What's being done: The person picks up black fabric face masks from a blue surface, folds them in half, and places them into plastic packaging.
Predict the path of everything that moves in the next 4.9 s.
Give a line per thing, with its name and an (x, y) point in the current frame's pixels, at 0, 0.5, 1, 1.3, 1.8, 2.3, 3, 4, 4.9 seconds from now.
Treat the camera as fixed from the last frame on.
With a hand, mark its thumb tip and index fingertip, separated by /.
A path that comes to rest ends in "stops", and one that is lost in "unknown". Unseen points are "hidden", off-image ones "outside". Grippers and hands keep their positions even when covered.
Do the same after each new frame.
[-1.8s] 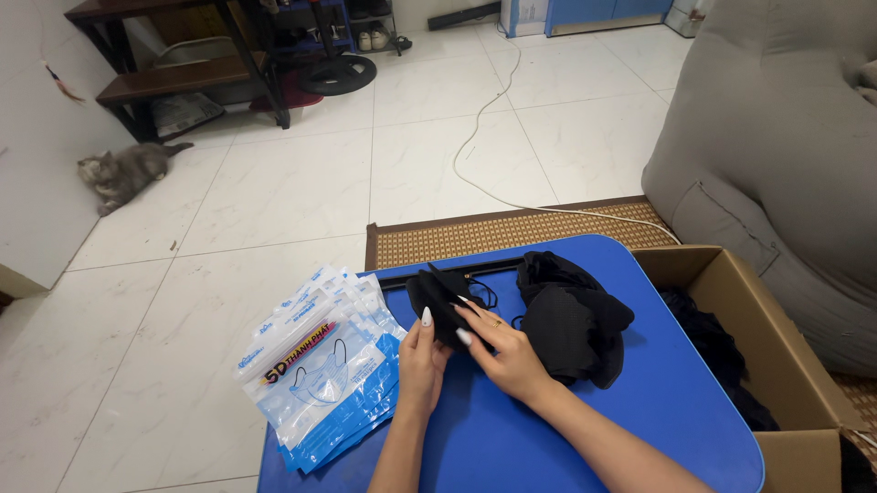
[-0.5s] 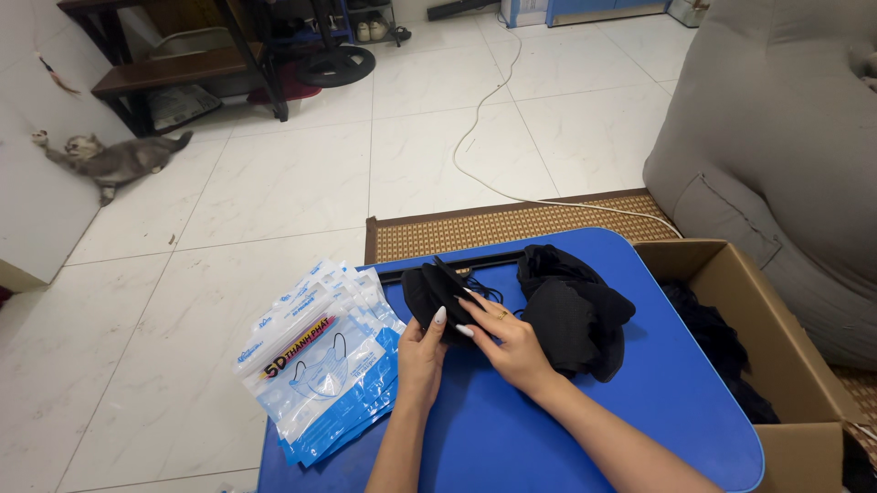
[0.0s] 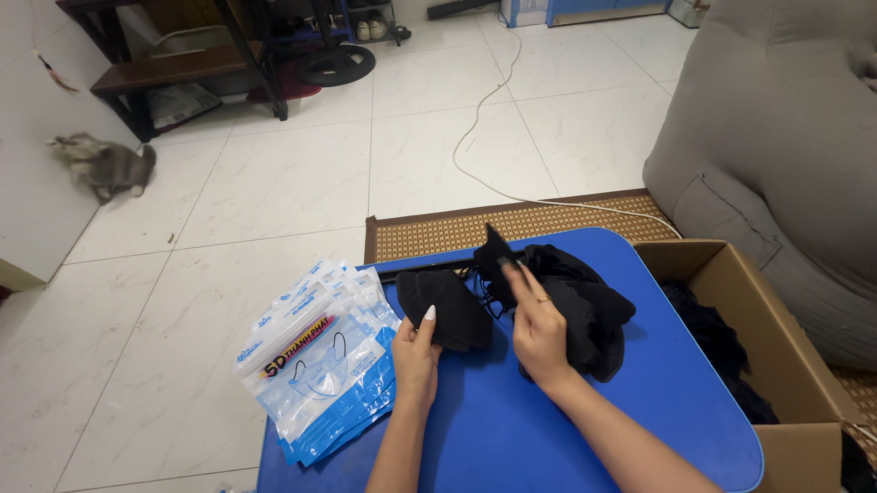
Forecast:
stack of black face masks: (444, 310) (435, 302) (445, 302) (446, 301) (446, 295) (449, 302) (435, 319) (431, 320) (421, 320)
large pile of black face masks: (581, 323) (581, 323) (581, 323) (581, 323) (581, 323) (581, 323) (581, 323) (585, 279) (537, 310)
left hand: (432, 310)/(436, 296) (435, 310)/(439, 296) (425, 314)/(441, 305) (432, 311)/(449, 308) (445, 310)/(458, 301) (431, 307)/(441, 329) (412, 314)/(427, 302) (406, 316)/(422, 306) (400, 302)/(401, 312)
right hand: (521, 301)/(512, 270) (460, 342)/(454, 302) (503, 312)/(492, 277) (493, 315)/(471, 292) (464, 334)/(461, 298) (511, 310)/(488, 282) (493, 336)/(489, 305) (624, 262)/(616, 233) (520, 339)/(508, 337)

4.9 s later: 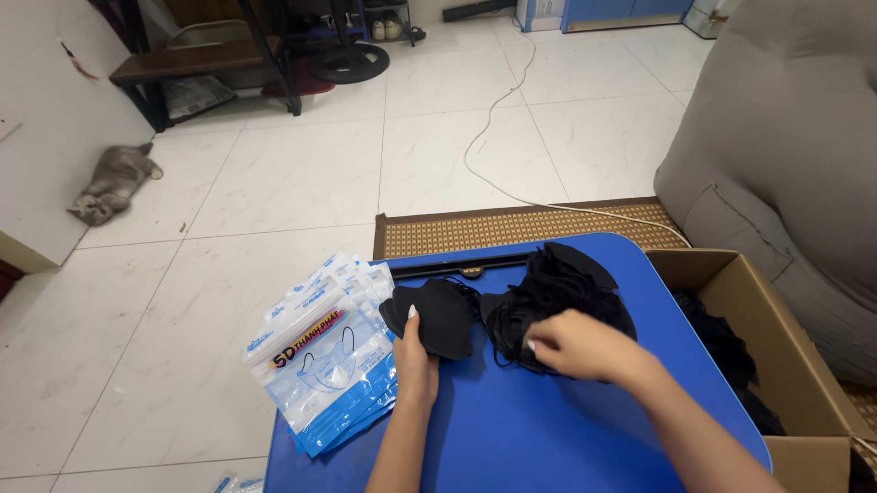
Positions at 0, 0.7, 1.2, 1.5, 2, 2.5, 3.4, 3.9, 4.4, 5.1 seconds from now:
black face mask: hidden hidden hidden (518, 307) (521, 295) (458, 302) hidden hidden hidden hidden
black face mask: hidden hidden hidden hidden hidden hidden (510, 304) (512, 305) (461, 306) hidden
left hand: (415, 299)/(414, 310) (417, 293)/(410, 311) (418, 290)/(409, 310) (419, 292)/(412, 310) (427, 296)/(423, 306) (434, 306)/(450, 324) (411, 300)/(410, 304) (416, 300)/(414, 304) (428, 306)/(449, 301) (406, 302)/(408, 301)
right hand: (533, 341)/(520, 339) (556, 290)/(543, 263) (520, 334)/(519, 310) (524, 328)/(521, 307) (551, 301)/(545, 288) (458, 347)/(450, 337) (517, 330)/(513, 311) (525, 329)/(513, 306) (487, 336)/(470, 312) (513, 337)/(510, 310)

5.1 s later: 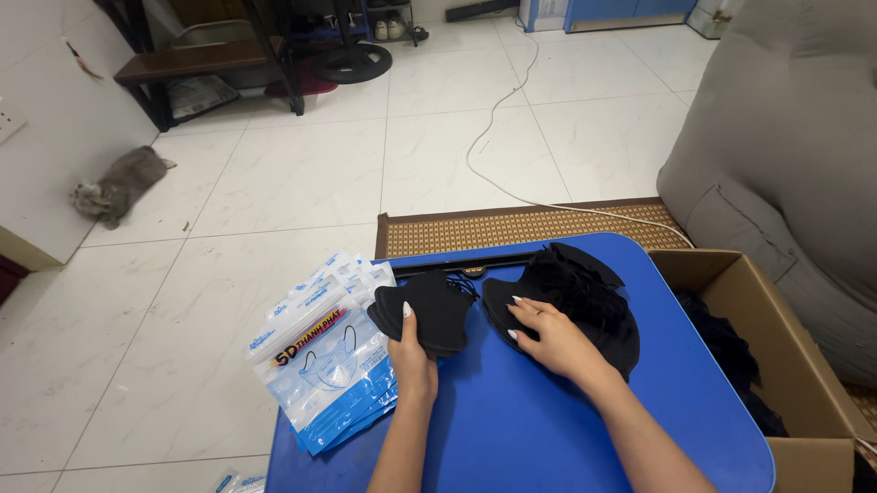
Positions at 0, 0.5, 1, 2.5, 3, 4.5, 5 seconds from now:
stack of black face masks: (426, 312) (428, 312) (445, 310) (438, 313) (448, 301) (439, 302) (448, 300)
black face mask: (510, 304) (510, 304) (462, 301) hidden hidden hidden hidden
left hand: (407, 301)/(410, 300) (412, 304)/(413, 302) (436, 308)/(455, 306) (414, 306)/(430, 298) (464, 321)/(446, 295) (428, 307)/(423, 285) (429, 302)/(436, 281)
right hand: (514, 336)/(511, 309) (524, 330)/(513, 309) (480, 343)/(463, 316) (538, 298)/(532, 269) (443, 335)/(456, 267) (459, 320)/(459, 306) (471, 316)/(463, 313)

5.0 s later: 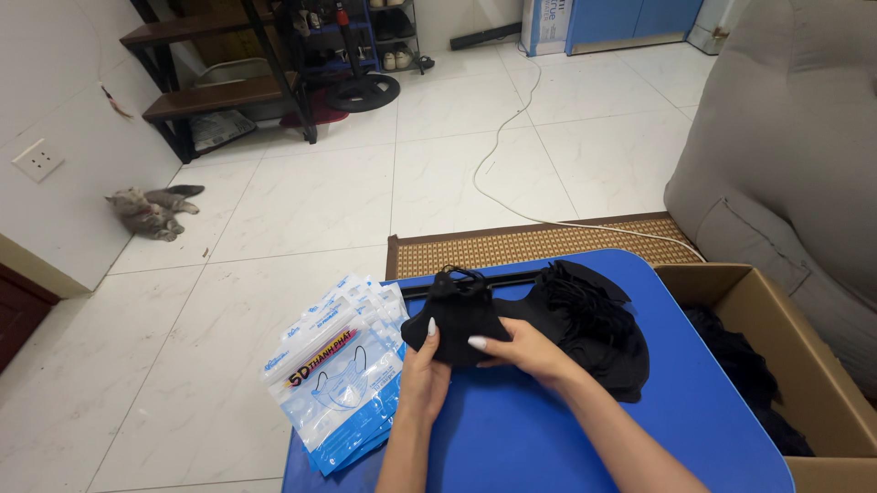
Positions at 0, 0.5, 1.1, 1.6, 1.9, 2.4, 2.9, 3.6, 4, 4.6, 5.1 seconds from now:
stack of black face masks: (455, 319) (471, 329) (470, 332) (468, 330) (472, 330) (455, 313) (450, 309) (448, 314) (447, 313) (454, 320) (459, 316)
left hand: (436, 322)/(442, 300) (439, 350)/(440, 334) (432, 345)/(435, 321) (430, 341)/(431, 318) (431, 341)/(436, 324) (439, 324)/(453, 314) (439, 329)/(448, 327) (443, 328)/(444, 302) (442, 327)/(441, 300) (443, 328)/(453, 313) (445, 327)/(453, 308)
right hand: (478, 334)/(471, 332) (507, 340)/(488, 322) (512, 333)/(493, 317) (513, 336)/(488, 308) (513, 331)/(493, 312) (475, 327)/(469, 316) (470, 338)/(456, 326) (465, 350)/(463, 305) (469, 344)/(463, 306) (484, 334)/(478, 291) (466, 350)/(469, 294)

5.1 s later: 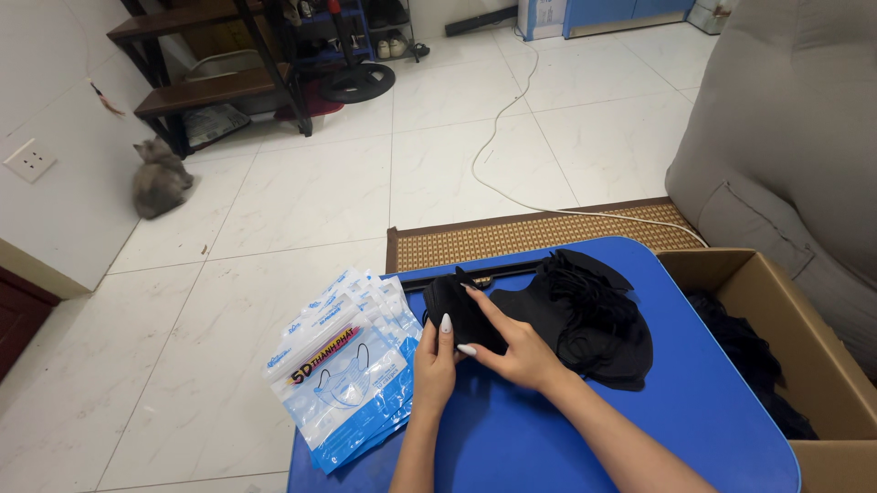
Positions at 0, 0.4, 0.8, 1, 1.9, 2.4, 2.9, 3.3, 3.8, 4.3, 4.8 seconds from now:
right hand: (469, 344)/(470, 287) (489, 322)/(472, 289) (469, 343)/(468, 295) (466, 348)/(468, 294) (466, 350)/(468, 293) (482, 325)/(477, 283) (473, 331)/(467, 294) (481, 328)/(469, 293) (477, 329)/(466, 296) (487, 325)/(469, 295) (489, 317)/(479, 279)

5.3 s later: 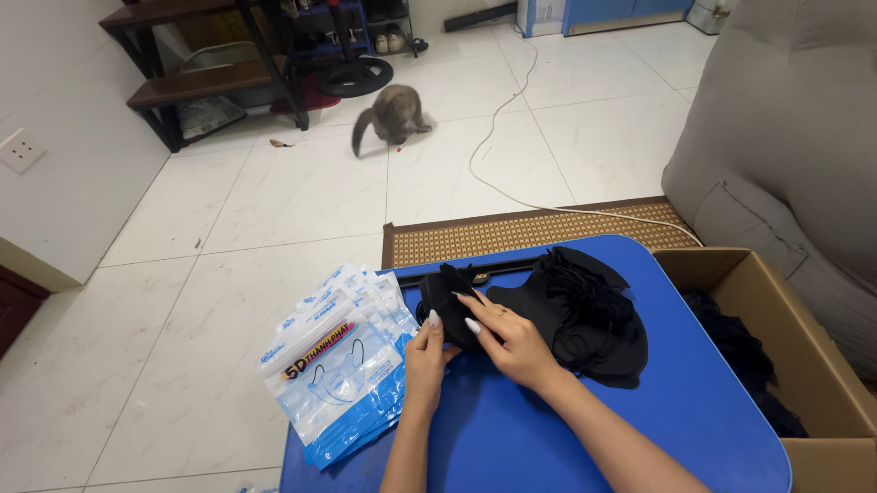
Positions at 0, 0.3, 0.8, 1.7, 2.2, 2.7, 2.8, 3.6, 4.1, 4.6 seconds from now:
stack of black face masks: (451, 303) (451, 304) (453, 307) (455, 306) (452, 305) (448, 301) (445, 300) (439, 302) (463, 296) (469, 311)
left hand: (436, 316)/(458, 307) (435, 315)/(458, 304) (436, 316)/(462, 309) (436, 316)/(464, 307) (439, 315)/(463, 307) (448, 321)/(445, 298) (439, 317)/(440, 299) (424, 314)/(419, 292) (438, 321)/(421, 294) (441, 334)/(444, 316)
right hand: (477, 326)/(460, 296) (463, 343)/(461, 296) (490, 323)/(466, 291) (488, 323)/(464, 291) (477, 327)/(465, 293) (463, 346)/(450, 301) (460, 349)/(454, 297) (506, 291)/(531, 263) (482, 315)/(483, 300) (501, 330)/(487, 290)

